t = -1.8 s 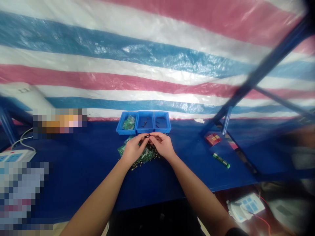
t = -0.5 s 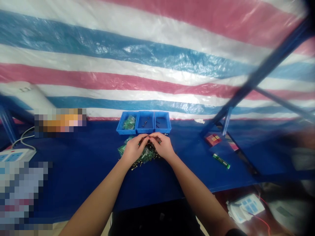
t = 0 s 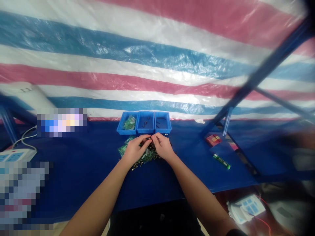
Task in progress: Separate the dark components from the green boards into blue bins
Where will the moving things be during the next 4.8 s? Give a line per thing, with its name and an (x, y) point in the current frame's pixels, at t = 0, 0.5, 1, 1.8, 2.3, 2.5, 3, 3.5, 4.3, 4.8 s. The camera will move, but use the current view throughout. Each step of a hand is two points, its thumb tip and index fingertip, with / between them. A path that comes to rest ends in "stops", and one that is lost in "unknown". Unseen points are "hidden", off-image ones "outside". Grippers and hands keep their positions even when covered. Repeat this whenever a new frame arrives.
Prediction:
left hand: (150, 142)/(150, 137) (148, 140)/(148, 138) (146, 140)/(146, 144) (144, 138)/(143, 142) (142, 137)/(142, 143) stops
right hand: (154, 136)/(152, 141) (153, 138)/(150, 138) (153, 137)/(152, 131) (151, 139)/(148, 138) (145, 137)/(146, 140) (145, 138)/(146, 140) (145, 137)/(145, 137) (144, 138)/(144, 140) (146, 138)/(147, 141) (145, 137)/(145, 139)

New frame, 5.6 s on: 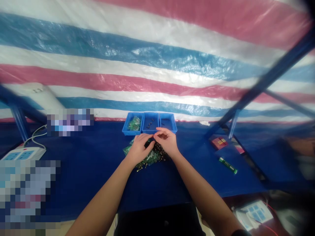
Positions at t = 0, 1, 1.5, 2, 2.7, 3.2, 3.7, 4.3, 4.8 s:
left hand: (153, 142)/(155, 138) (140, 135)/(140, 136) (152, 142)/(153, 138) (151, 140)/(152, 138) (150, 139)/(150, 136) stops
right hand: (156, 136)/(156, 129) (172, 129)/(174, 124) (155, 139)/(152, 137) stops

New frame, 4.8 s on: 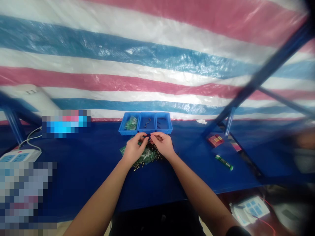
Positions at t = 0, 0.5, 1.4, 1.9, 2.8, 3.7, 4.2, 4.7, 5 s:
small dark component: (149, 136) (149, 136) (159, 130) (164, 129) hidden hidden hidden hidden hidden
small dark component: hidden hidden hidden hidden (170, 145) (152, 139) stops
right hand: (152, 137)/(151, 136) (152, 137)/(150, 135) (160, 131)/(160, 130) (168, 127)/(167, 126) (171, 147)/(173, 144) (155, 141)/(152, 140) (154, 141)/(153, 138) stops

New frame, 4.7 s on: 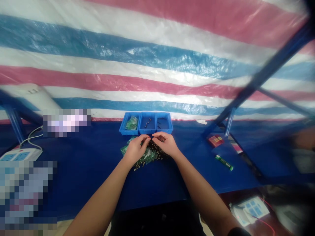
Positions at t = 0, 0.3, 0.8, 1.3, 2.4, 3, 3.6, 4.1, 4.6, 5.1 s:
small dark component: (151, 136) (152, 136) (151, 137) (151, 137) (151, 137) (152, 138) (153, 136) (160, 132) hidden hidden
right hand: (154, 140)/(152, 137) (155, 138)/(154, 136) (154, 139)/(153, 137) (154, 139)/(153, 138) (153, 139)/(152, 137) (153, 139)/(152, 138) (155, 137)/(154, 137) (162, 131)/(161, 131) (171, 148)/(171, 143) (178, 156)/(175, 152)

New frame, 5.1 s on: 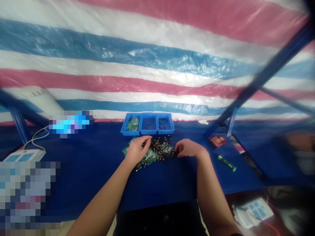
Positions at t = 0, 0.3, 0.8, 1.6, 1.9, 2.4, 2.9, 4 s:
small dark component: hidden (172, 148) (171, 144) (155, 139) stops
right hand: (180, 157)/(177, 153) (174, 153)/(174, 151) (173, 145)/(172, 145) (157, 139)/(159, 139) (156, 140)/(159, 140) (155, 142)/(157, 141) stops

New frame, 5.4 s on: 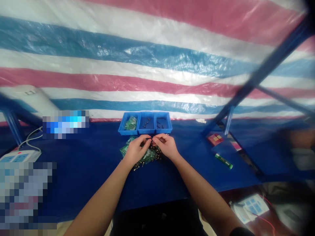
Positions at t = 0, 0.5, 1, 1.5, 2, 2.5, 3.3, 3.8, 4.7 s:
small dark component: (152, 138) (152, 139) (152, 139) (151, 138) (151, 139) (152, 140) (158, 135) (161, 129) hidden
right hand: (154, 140)/(154, 140) (155, 139)/(154, 140) (155, 139)/(154, 140) (154, 141)/(153, 139) (153, 142)/(153, 140) (152, 141)/(152, 142) (160, 134)/(159, 135) (166, 129)/(165, 126) (169, 140)/(167, 138)

